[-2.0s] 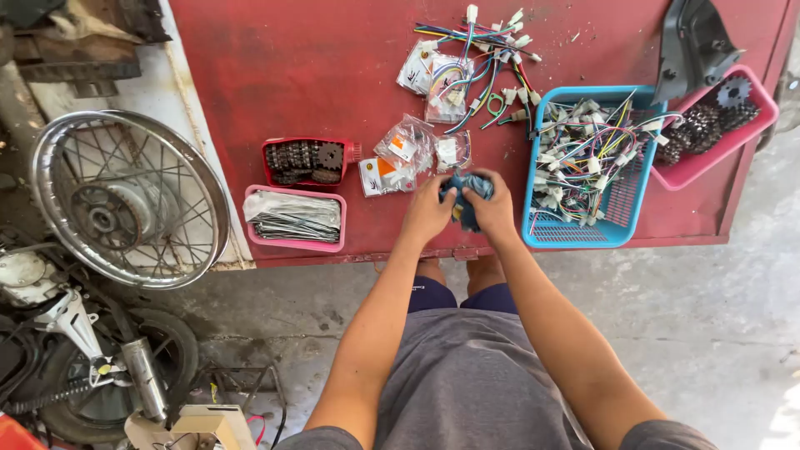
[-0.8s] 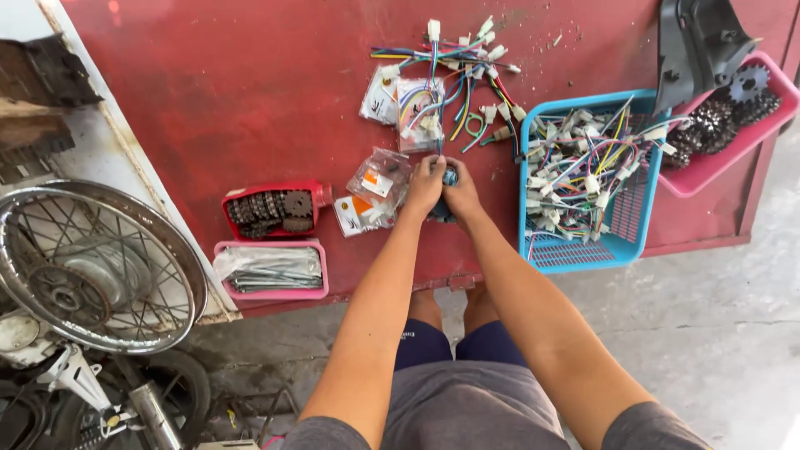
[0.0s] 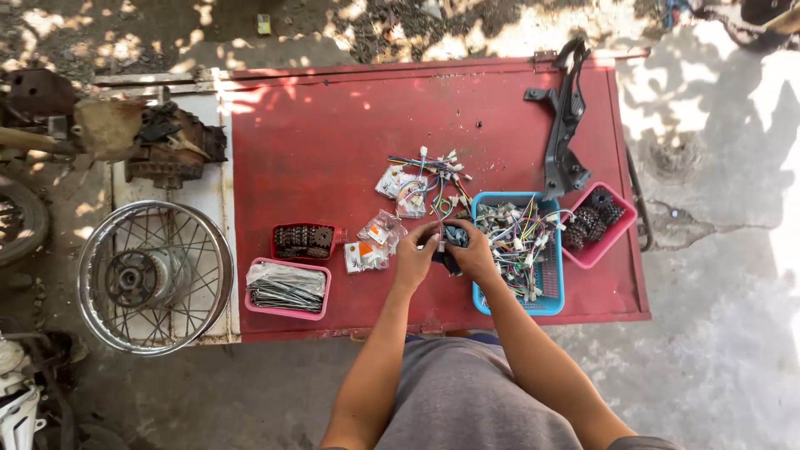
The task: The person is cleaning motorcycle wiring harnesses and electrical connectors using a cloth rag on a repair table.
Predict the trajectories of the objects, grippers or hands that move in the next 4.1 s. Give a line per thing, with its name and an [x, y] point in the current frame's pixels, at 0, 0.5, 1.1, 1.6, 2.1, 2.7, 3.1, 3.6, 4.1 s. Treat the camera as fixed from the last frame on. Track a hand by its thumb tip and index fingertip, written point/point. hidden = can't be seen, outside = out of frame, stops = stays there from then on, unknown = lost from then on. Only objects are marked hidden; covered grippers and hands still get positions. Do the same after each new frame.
blue cloth rag: [451, 245] [445, 237] [436, 229] [473, 213] [524, 200] [496, 221] [489, 223] [512, 208] [474, 252]
short wire harness with small connector: [440, 238] [422, 212] [405, 222] [442, 229] [443, 232] [464, 236] [455, 240] [439, 218] [450, 233]
left hand: [438, 238]/[439, 222] [410, 224]/[413, 216] [442, 237]/[428, 222] [461, 243]/[462, 217] [446, 245]/[444, 226] [467, 247]/[475, 229] [462, 247]/[468, 238] [443, 232]/[444, 231] [454, 245]/[456, 245]
right hand: [444, 245]/[442, 223] [440, 226]/[448, 206] [432, 224]/[443, 233] [476, 206]/[479, 217] [548, 188]/[531, 188] [492, 215]/[496, 226] [488, 221]/[494, 231] [525, 203]/[548, 180] [483, 236]/[484, 217]

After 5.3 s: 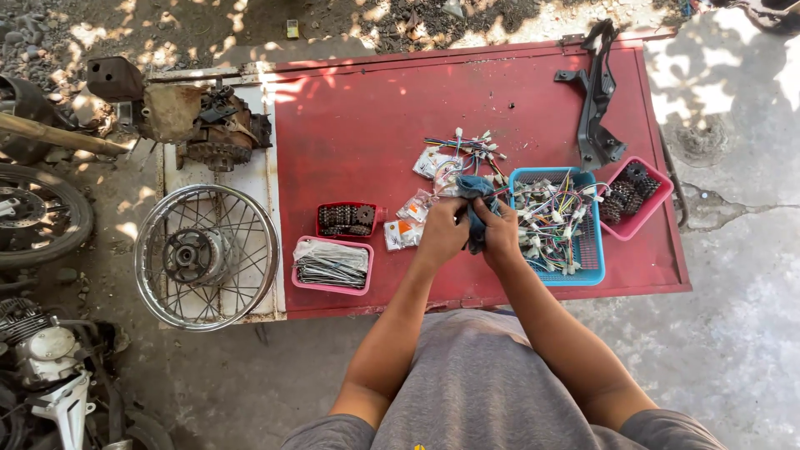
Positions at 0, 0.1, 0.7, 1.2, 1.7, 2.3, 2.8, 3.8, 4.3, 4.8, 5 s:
blue cloth rag: [475, 204] [476, 208] [475, 197] [470, 201] [501, 214] [641, 201] [523, 219] [434, 266] [432, 263] stops
short wire harness with small connector: [461, 210] [461, 213] [445, 194] [453, 187] [448, 168] [538, 204] hidden hidden hidden hidden hidden
left hand: [471, 213]/[475, 213] [469, 217]/[476, 219] [453, 193]/[454, 196] [454, 191]/[459, 194] [453, 172]/[456, 176] [542, 209]/[538, 207] [500, 221]/[503, 219] [422, 261]/[422, 263] [420, 261]/[422, 262] [417, 266]/[421, 268] [413, 261]/[414, 259]
right hand: [475, 195]/[476, 210] [477, 198]/[476, 216] [509, 183]/[485, 185] [466, 195]/[470, 219] [536, 175]/[520, 210] [689, 207]/[661, 195] [539, 217]/[534, 203] [443, 256]/[447, 243] [441, 254]/[444, 240] [444, 254]/[447, 240] [437, 255]/[441, 239]

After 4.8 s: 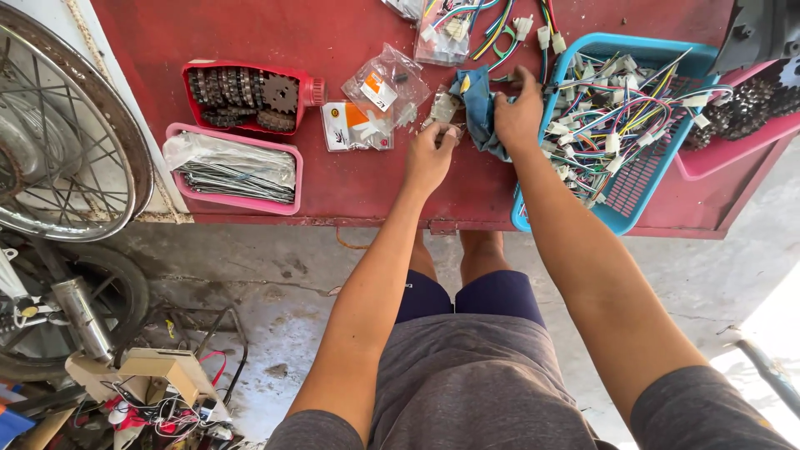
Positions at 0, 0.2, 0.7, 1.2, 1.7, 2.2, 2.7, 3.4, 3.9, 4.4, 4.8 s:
blue cloth rag: [479, 110] [477, 122] [512, 210] outside hidden hidden hidden hidden hidden hidden hidden
wire harness with tan connector: [510, 77] [504, 92] [529, 144] hidden hidden hidden hidden hidden hidden hidden hidden
left hand: [452, 134]/[456, 134] [447, 129]/[449, 121] [487, 145]/[498, 189] unknown
right hand: [501, 96]/[517, 66] [493, 113]/[511, 80] [541, 198]/[588, 137] unknown

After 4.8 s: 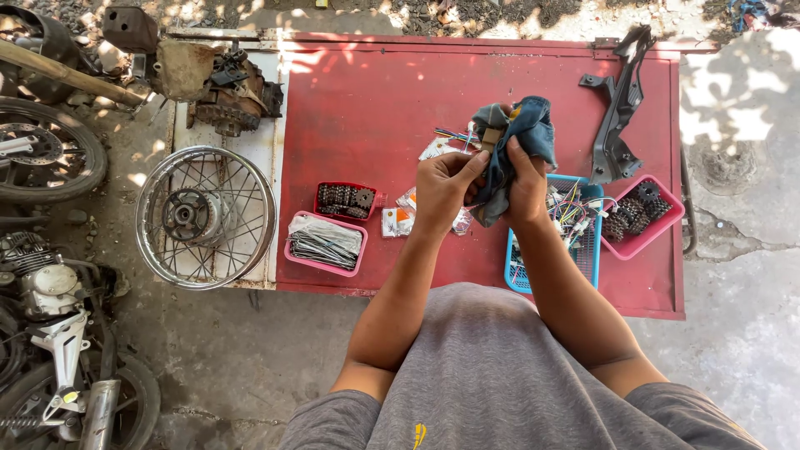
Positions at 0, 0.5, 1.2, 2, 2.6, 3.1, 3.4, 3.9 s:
blue cloth rag: [512, 150] [523, 169] [526, 169] [526, 169] [528, 174] [522, 186] [523, 197] [518, 193]
wire harness with tan connector: [491, 138] [498, 161] [500, 157] [507, 166] [512, 173] [506, 154] [518, 153] hidden
left hand: [483, 157]/[483, 165] [497, 179]/[495, 184] [495, 170]/[498, 183] [499, 167]/[499, 192] [508, 186]/[503, 224] [492, 164]/[505, 206] [494, 159]/[474, 197] [505, 177]/[501, 176]
right hand: [507, 138]/[508, 129] [506, 161]/[520, 150] [506, 162]/[515, 151] [493, 164]/[510, 155] [524, 160]/[517, 165] [529, 163]/[514, 179] [513, 167]/[510, 167] [498, 202]/[499, 198]

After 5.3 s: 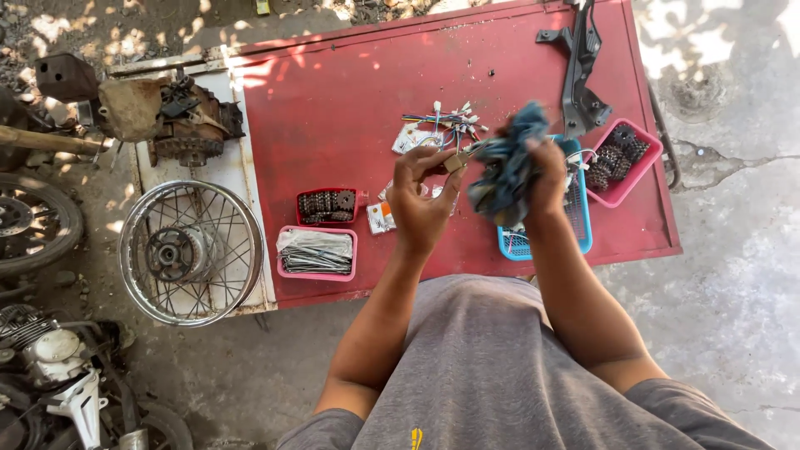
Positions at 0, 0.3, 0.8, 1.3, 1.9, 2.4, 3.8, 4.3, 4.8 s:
blue cloth rag: [510, 165] [483, 175] [540, 162] [505, 201] [529, 197] [548, 200] [472, 203] [412, 200] [421, 174]
wire harness with tan connector: [455, 162] [463, 167] [463, 171] [478, 173] [498, 170] [509, 176] [433, 177] [400, 184] [436, 157]
left hand: [463, 170]/[435, 151] [473, 175]/[441, 149] [468, 179]/[445, 154] [482, 187]/[474, 182] [519, 181]/[509, 183] [530, 183]/[518, 184] [436, 185]/[418, 186] [400, 190]/[391, 173] [421, 185]/[410, 167]
right hand: [511, 133]/[510, 136] [481, 162]/[483, 170] [547, 134]/[546, 132] [491, 179]/[495, 174] [523, 176]/[532, 175] [530, 179]/[541, 171] [464, 181]/[471, 173] [388, 191]/[403, 187] [408, 157]/[417, 167]

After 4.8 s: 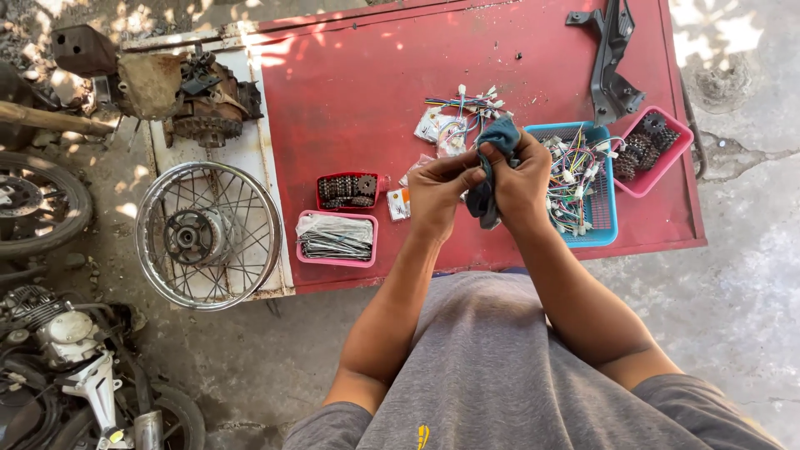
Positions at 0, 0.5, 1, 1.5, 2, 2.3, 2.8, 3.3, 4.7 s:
blue cloth rag: [494, 162] [556, 123] [595, 139] [677, 154] [529, 131] [483, 181] [465, 199] [467, 200] [507, 132]
wire harness with tan connector: [492, 144] [530, 116] [567, 88] hidden hidden hidden [533, 190] [533, 190] hidden
green wire harness with white connector: hidden hidden hidden [472, 133] [472, 133] [472, 133] [472, 133] [462, 150] [496, 119]
left hand: [486, 174]/[473, 155] [549, 126]/[535, 106] [613, 70]/[581, 48] [616, 105]/[614, 104] [523, 145]/[525, 145] [470, 178]/[476, 193] [437, 174]/[435, 176] [457, 165]/[455, 166] [497, 126]/[488, 129]
right hand: [480, 144]/[491, 155] [542, 100]/[553, 115] [608, 94]/[610, 76] [673, 117]/[667, 110] [534, 131]/[531, 101] [484, 181]/[475, 171] [469, 190]/[459, 184] [467, 172]/[471, 177] [498, 123]/[500, 134]

